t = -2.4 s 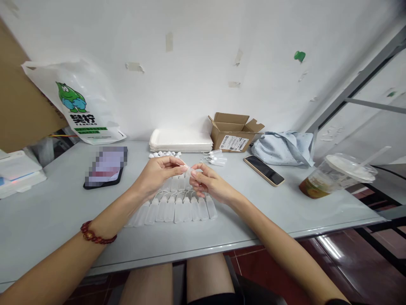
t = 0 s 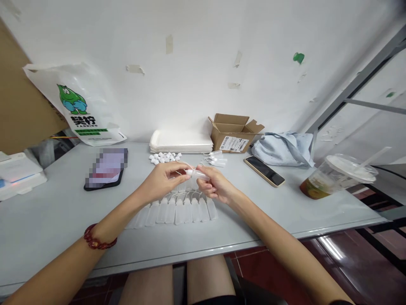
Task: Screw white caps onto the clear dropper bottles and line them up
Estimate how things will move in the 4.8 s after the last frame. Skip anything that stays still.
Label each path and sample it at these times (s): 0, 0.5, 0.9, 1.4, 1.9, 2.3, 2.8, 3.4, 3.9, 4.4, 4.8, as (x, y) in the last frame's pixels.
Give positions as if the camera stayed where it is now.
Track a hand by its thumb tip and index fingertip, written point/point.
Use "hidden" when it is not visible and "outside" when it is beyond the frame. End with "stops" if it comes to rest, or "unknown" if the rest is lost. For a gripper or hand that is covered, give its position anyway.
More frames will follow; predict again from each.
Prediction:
clear dropper bottle: (199, 175) (199, 175) (199, 175) (199, 174) (198, 174) (197, 176) (200, 172) (194, 173) (198, 172) (198, 174) (219, 155)
white needle-tip cap: (190, 172) (189, 172) (190, 173) (190, 173) (189, 172) (189, 174) (191, 172) (188, 173) (191, 173) (191, 175) (211, 152)
left hand: (192, 176)/(196, 172) (191, 175)/(192, 172) (191, 172)/(192, 175) (193, 174)/(196, 174) (193, 174)/(194, 171) (193, 175)/(194, 172) (191, 170)/(187, 179) (192, 171)/(188, 184) (195, 176)/(191, 180) (196, 177)/(191, 184) (184, 169)/(181, 175)
right hand: (196, 165)/(199, 177) (196, 165)/(208, 182) (197, 165)/(206, 182) (197, 164)/(206, 183) (197, 165)/(198, 179) (196, 166)/(207, 182) (192, 170)/(197, 172) (197, 165)/(204, 177) (200, 162)/(210, 177) (200, 164)/(204, 176) (222, 149)/(222, 155)

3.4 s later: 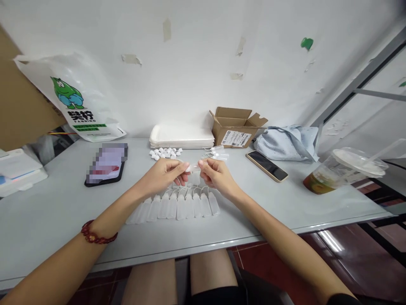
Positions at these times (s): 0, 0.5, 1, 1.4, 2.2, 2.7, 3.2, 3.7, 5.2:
clear dropper bottle: (195, 169) (199, 167) (199, 169) (221, 149) (223, 162) (220, 160) (220, 160) hidden hidden
white needle-tip cap: (188, 169) (192, 168) (192, 171) (213, 147) (216, 162) (213, 160) (213, 160) hidden hidden
clear dropper bottle: hidden hidden hidden (196, 177) (196, 177) (196, 177) (197, 177) (202, 167) (197, 166)
white needle-tip cap: hidden hidden hidden hidden (157, 158) (155, 159) (152, 159) (181, 160) (188, 162)
left hand: (193, 166)/(189, 180) (196, 171)/(192, 175) (197, 173)/(192, 179) (185, 164)/(181, 170) (155, 157)/(158, 159) (155, 161)/(160, 157) (156, 161)/(155, 161) (184, 159)/(184, 161) (189, 164)/(189, 158)
right hand: (198, 160)/(205, 172) (201, 157)/(212, 173) (201, 159)/(205, 172) (223, 143)/(223, 150) (222, 166)/(222, 162) (208, 167)/(206, 161) (197, 177)/(194, 182) (197, 171)/(195, 172) (199, 163)/(206, 162)

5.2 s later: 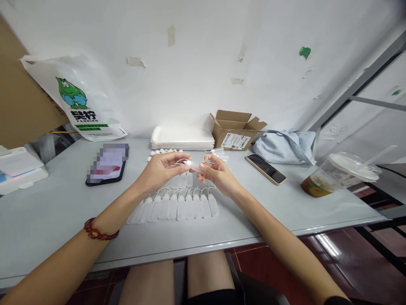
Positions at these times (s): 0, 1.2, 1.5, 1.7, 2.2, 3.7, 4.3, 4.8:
clear dropper bottle: (198, 167) (198, 171) (195, 166) (195, 164) (194, 166) (219, 162) (226, 170) (223, 167)
white needle-tip cap: (189, 163) (188, 167) (188, 166) (187, 164) (188, 167) (210, 161) (217, 169) (216, 167)
left hand: (190, 164)/(190, 159) (191, 167)/(192, 167) (190, 163)/(188, 173) (191, 165)/(188, 174) (193, 165)/(188, 176) (154, 154)/(156, 155) (149, 161)/(149, 160) (149, 157)/(153, 153)
right hand: (200, 164)/(207, 163) (200, 163)/(205, 163) (199, 165)/(196, 162) (199, 162)/(197, 163) (200, 161)/(198, 165) (221, 162)/(219, 161) (226, 165)/(227, 162) (225, 169)/(221, 166)

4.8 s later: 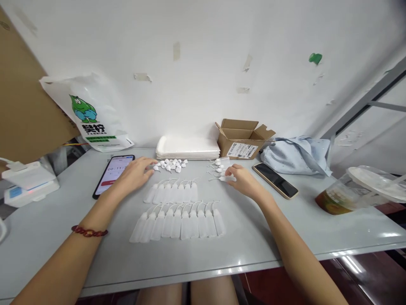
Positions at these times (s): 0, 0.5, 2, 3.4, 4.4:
clear dropper bottle: (193, 192) (193, 192) (193, 183) (200, 179) (199, 182)
white needle-tip cap: (156, 168) (154, 169) (188, 173) (191, 176) (192, 182)
left hand: (154, 169)/(158, 164) (155, 172)/(158, 168) (191, 173)/(191, 176) (194, 178)/(194, 176) (197, 185)/(197, 182)
right hand: (231, 181)/(226, 178) (226, 182)/(223, 177) (195, 192)/(195, 191) (202, 178)/(203, 179) (202, 178)/(204, 181)

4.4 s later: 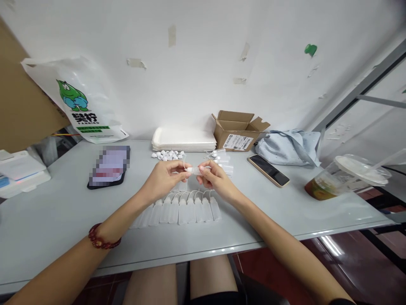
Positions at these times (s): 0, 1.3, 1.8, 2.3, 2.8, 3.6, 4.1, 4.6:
clear dropper bottle: (197, 171) (197, 169) (196, 171) (197, 172) (198, 171) (200, 170) (199, 173) (228, 171)
white needle-tip cap: (189, 170) (189, 169) (188, 171) (190, 172) (192, 171) (193, 172) (192, 173) (219, 170)
left hand: (195, 172)/(194, 170) (195, 173)/(191, 176) (193, 175)/(190, 174) (194, 171)/(191, 180) (195, 170)/(194, 181) (197, 173)/(193, 184) (194, 175)/(188, 186) (151, 159)/(157, 154)
right hand: (199, 166)/(202, 170) (200, 165)/(201, 167) (201, 165)/(204, 174) (202, 163)/(206, 174) (204, 162)/(205, 173) (204, 162)/(205, 172) (203, 162)/(208, 173) (225, 168)/(233, 166)

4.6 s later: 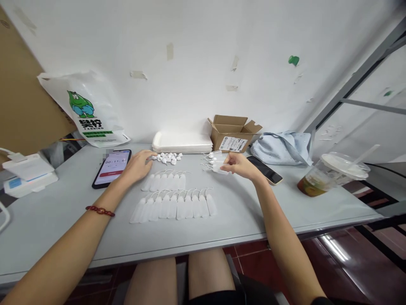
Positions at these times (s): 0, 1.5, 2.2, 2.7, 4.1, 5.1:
clear dropper bottle: (211, 205) (211, 207) (210, 206) (213, 203) (195, 172) (195, 174)
white needle-tip cap: (154, 158) (171, 163) (183, 170) (185, 174) (187, 168) (187, 171)
left hand: (151, 160)/(157, 156) (174, 166)/(174, 162) (185, 172)/(185, 168) (188, 177)/(186, 173) (190, 165)/(181, 168) (190, 168)/(181, 166)
right hand: (220, 167)/(227, 165) (212, 204)/(226, 208) (211, 204)/(224, 208) (213, 203)/(224, 206) (192, 174)/(199, 176) (193, 174)/(199, 176)

